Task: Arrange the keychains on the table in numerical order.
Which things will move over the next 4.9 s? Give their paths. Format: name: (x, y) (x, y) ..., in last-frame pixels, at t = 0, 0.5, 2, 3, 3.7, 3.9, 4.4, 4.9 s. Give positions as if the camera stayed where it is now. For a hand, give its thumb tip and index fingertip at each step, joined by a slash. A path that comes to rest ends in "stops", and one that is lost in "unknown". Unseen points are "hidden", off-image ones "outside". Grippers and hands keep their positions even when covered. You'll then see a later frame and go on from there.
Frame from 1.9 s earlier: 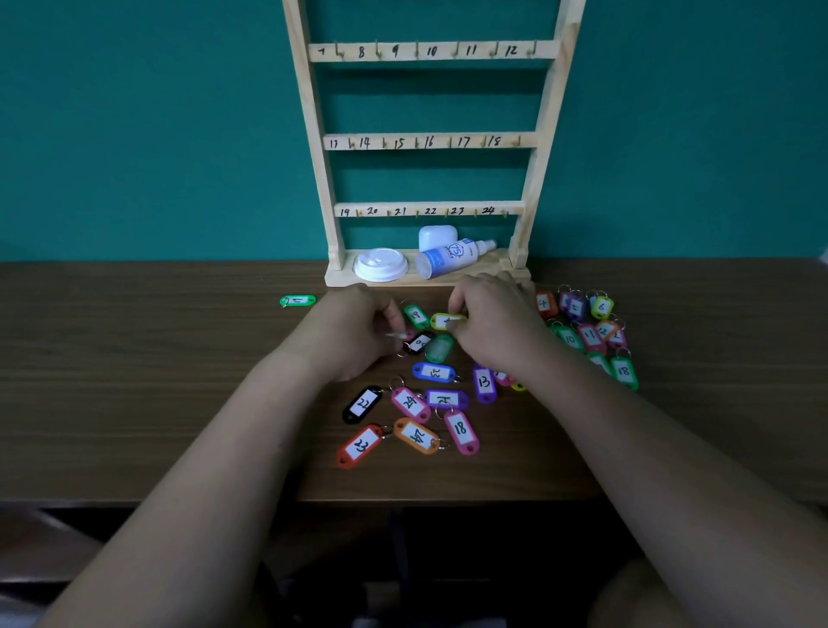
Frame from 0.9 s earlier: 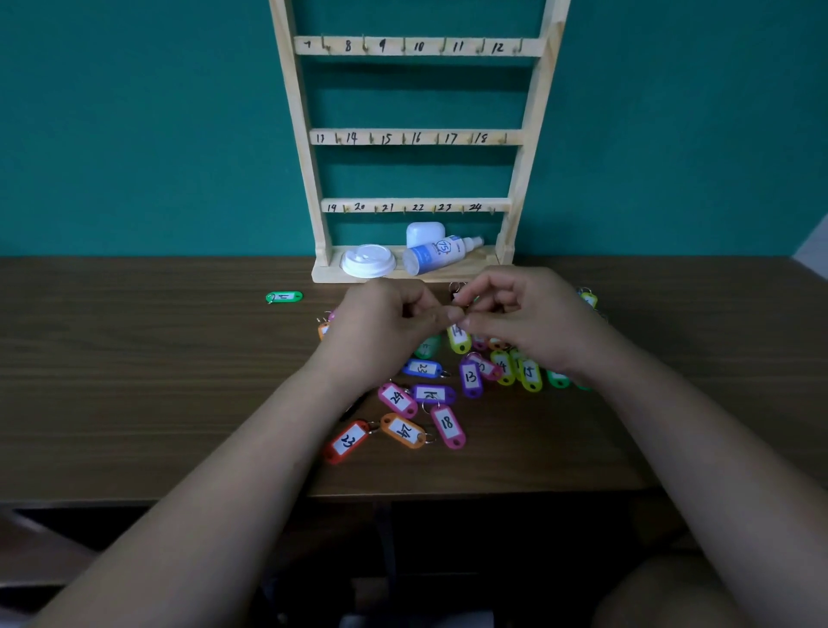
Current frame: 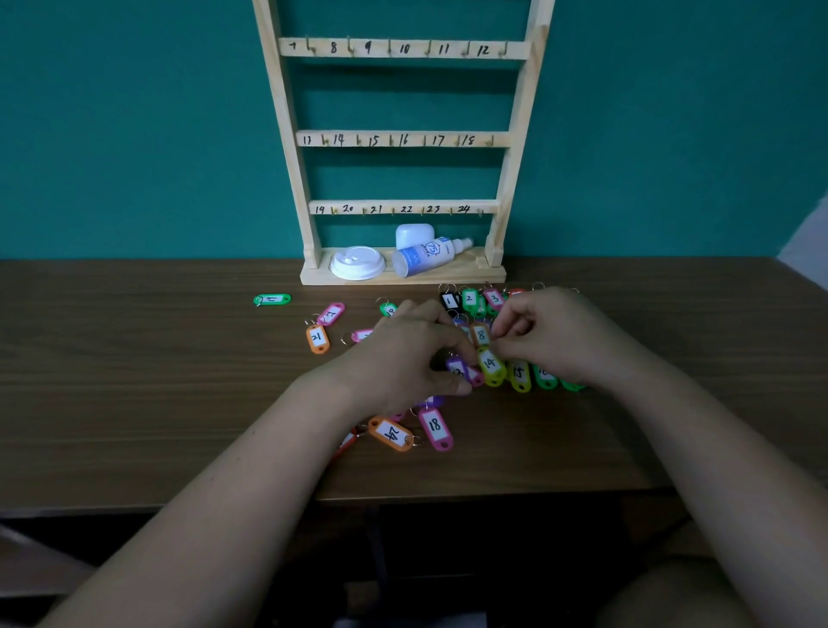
pink key tag 16: (362, 335) (362, 335) (370, 333) (408, 326) (490, 310) (524, 328) (549, 365) (543, 371)
green key tag 19: (388, 308) (388, 308) (388, 308) (388, 308) (388, 308) (402, 311) (451, 300) (482, 408)
left hand: (470, 388)/(479, 357) (473, 379)/(477, 364) (372, 337)/(367, 326) (374, 295)/(378, 287) (380, 302)/(374, 301) (382, 298)/(379, 302) (434, 300)/(415, 306) (474, 381)/(479, 380)
right hand: (492, 345)/(490, 337) (486, 363)/(485, 343) (412, 334)/(401, 326) (415, 317)/(415, 306) (500, 306)/(497, 292) (530, 327)/(527, 309) (548, 354)/(554, 345) (534, 329)/(540, 334)

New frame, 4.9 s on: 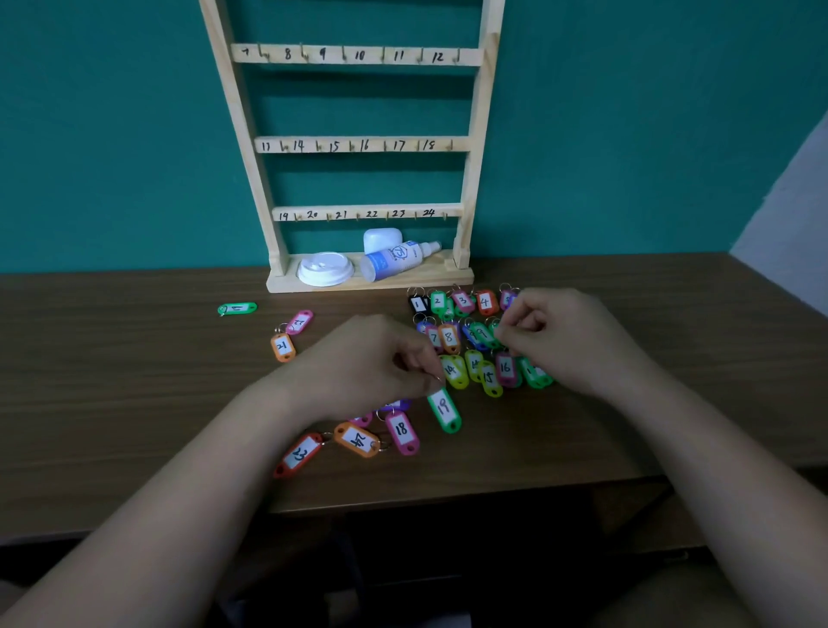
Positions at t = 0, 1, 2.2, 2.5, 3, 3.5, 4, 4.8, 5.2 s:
green key tag 19: (237, 308) hidden (295, 315) (350, 335) (369, 348) (413, 361) (442, 407) (448, 417) (448, 417)
purple key tag 21: (395, 405) (395, 405) (395, 405) (395, 405) (395, 405) (395, 405) (395, 405) (394, 383) (396, 353)
left hand: (438, 382)/(442, 381) (269, 297)/(277, 295) (316, 301)/(302, 306) (361, 314)/(346, 313) (364, 318)/(364, 320) (389, 325)/(387, 327) (378, 369)/(379, 358) (380, 379)/(383, 371) (385, 339)/(396, 324)
right hand: (497, 328)/(503, 333) (391, 327)/(389, 329) (356, 326)/(350, 295) (356, 336)/(352, 297) (395, 340)/(388, 336) (422, 348)/(422, 342) (437, 386)/(433, 385) (424, 365)/(420, 366) (423, 359)/(419, 362)

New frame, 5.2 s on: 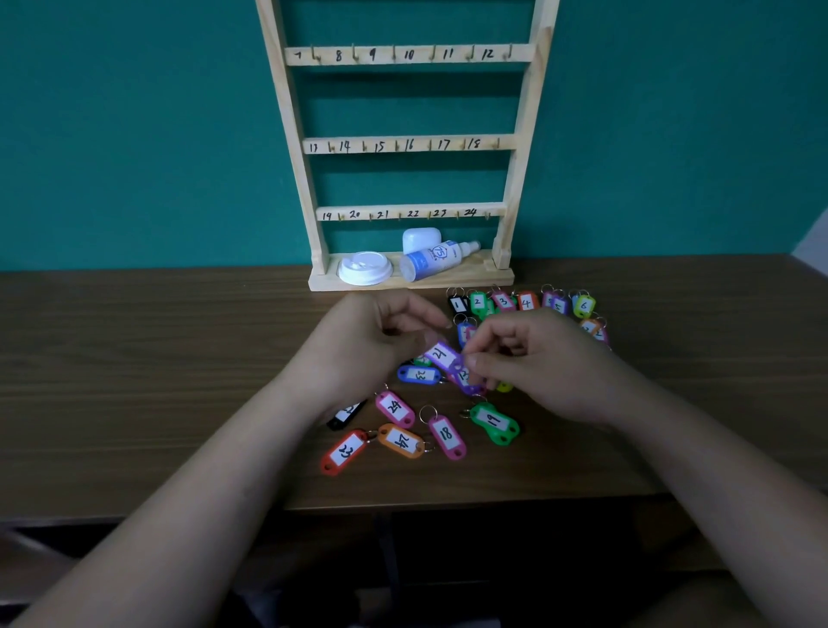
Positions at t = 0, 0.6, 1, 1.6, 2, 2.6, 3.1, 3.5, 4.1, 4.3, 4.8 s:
purple key tag 21: (441, 355) (471, 360) (520, 383) (561, 412) (547, 414) (544, 415) (555, 415) (564, 417) (576, 430) stops
black key tag 20: (404, 352) (404, 352) (404, 352) (404, 352) (404, 352) (404, 355) (402, 357) (433, 381) (526, 399) (535, 401) (540, 404)
left hand: (432, 341)/(443, 326) (456, 347)/(458, 311) (435, 374)/(444, 356) (372, 362)/(381, 356) (328, 321)/(342, 317) (383, 358)/(412, 349) (389, 356)/(407, 351) (427, 343)/(446, 332) (524, 364)/(523, 357) (531, 367)/(525, 358) (435, 317)/(440, 320)
right hand: (470, 362)/(467, 366) (480, 359)/(477, 346) (525, 378)/(520, 366) (564, 407)/(559, 392) (549, 409)/(544, 394) (547, 411)/(541, 396) (556, 409)/(551, 394) (559, 412)/(557, 394) (537, 417)/(540, 391) (542, 411)/(544, 392) (533, 412)/(538, 395)

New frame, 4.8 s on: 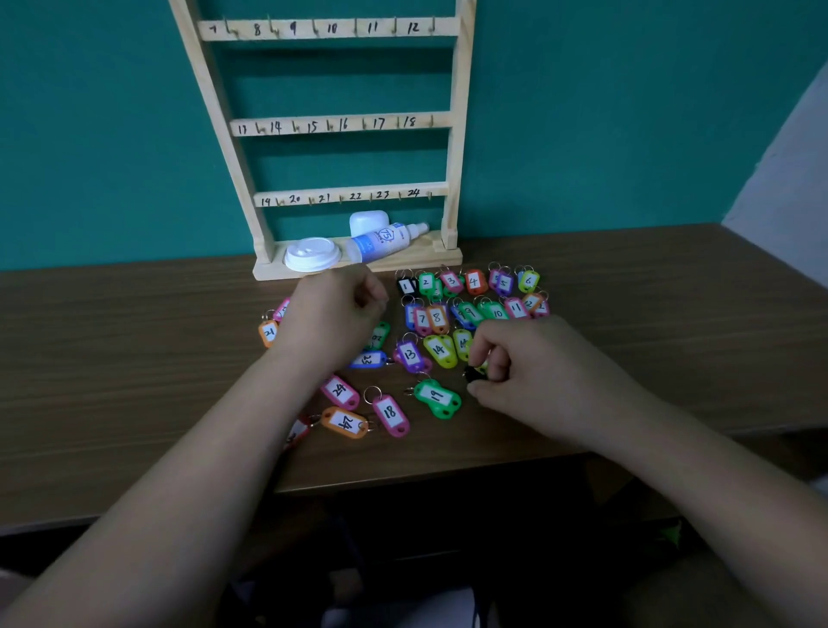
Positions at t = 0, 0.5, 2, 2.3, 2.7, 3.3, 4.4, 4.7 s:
black key tag 20: (475, 375) (477, 400) stops
green key tag 20: (378, 337) (381, 328) (434, 351) (443, 356) (469, 379) (475, 392) stops
pink key tag 22: (281, 309) (281, 309) (281, 309) (281, 309) (281, 309) (282, 308) (383, 339) (395, 321)
left hand: (378, 299)/(383, 301) (383, 327)/(374, 319) (428, 338)/(417, 332) (421, 317)/(419, 328) (328, 284)/(332, 290) (289, 295)/(271, 297) (384, 326)/(384, 318) (283, 297)/(289, 294)
right hand: (472, 385)/(476, 368) (459, 382)/(465, 371) (449, 356)/(450, 342) (461, 357)/(460, 347) (480, 379)/(481, 368) (470, 353)/(474, 354) (394, 331)/(391, 312) (420, 318)/(414, 307)

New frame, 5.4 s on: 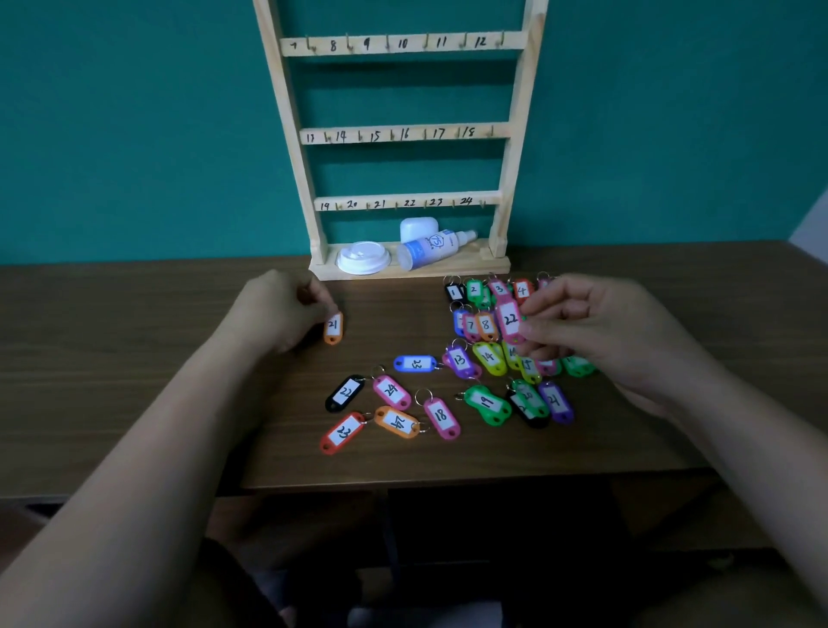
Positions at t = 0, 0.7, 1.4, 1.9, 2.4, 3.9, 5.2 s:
pink key tag 22: (510, 319) (598, 390) (600, 402) (600, 402) (600, 402) (600, 402) hidden
orange key tag 21: (334, 328) (528, 370) (570, 401) stops
black key tag 22: (344, 392) (344, 392) (344, 392) (344, 392) (344, 392) (534, 375) (587, 400)
blue key tag 23: (414, 364) (414, 364) (414, 364) (414, 364) (414, 362) (568, 344) (609, 396)
left hand: (329, 307)/(329, 313) (528, 343)/(520, 343) (562, 370)/(551, 363) (453, 326)/(445, 328) (376, 354)/(370, 352) (531, 350)/(524, 350) (491, 324)/(486, 329)
right hand: (527, 335)/(528, 317) (603, 395)/(604, 376) (585, 362)/(593, 369) (502, 344)/(507, 348) (438, 356)/(434, 355) (578, 333)/(566, 327) (563, 339)/(559, 335)

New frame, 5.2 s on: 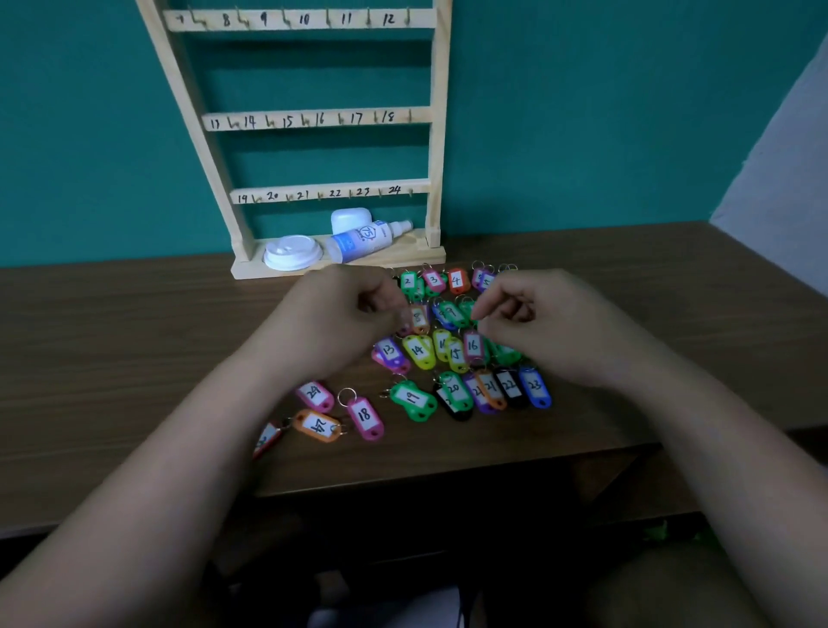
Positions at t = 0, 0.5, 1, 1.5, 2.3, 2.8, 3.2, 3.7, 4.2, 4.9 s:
red key tag 23: (267, 439) (267, 439) (255, 448) (269, 438) (270, 444) (282, 426) (388, 383) (517, 376) (537, 387) hidden
orange key tag 24: (317, 425) (317, 425) (305, 426) (310, 426) (373, 392) (388, 379) (458, 358) (559, 372) (559, 379) hidden
left hand: (409, 313)/(404, 319) (296, 361)/(293, 353) (287, 437)/(286, 404) (281, 419)/(283, 403) (273, 429)/(280, 397) (284, 404)/(274, 397) (385, 361)/(377, 354) (517, 349)/(509, 351) (543, 361)/(531, 350) (389, 328)/(381, 326)
right hand: (482, 325)/(477, 321) (360, 375)/(356, 370) (306, 428)/(316, 405) (330, 423)/(332, 419) (371, 353)/(372, 357) (388, 340)/(386, 341) (466, 323)/(460, 322) (560, 338)/(550, 337) (556, 351)/(545, 340) (420, 376)/(425, 374)

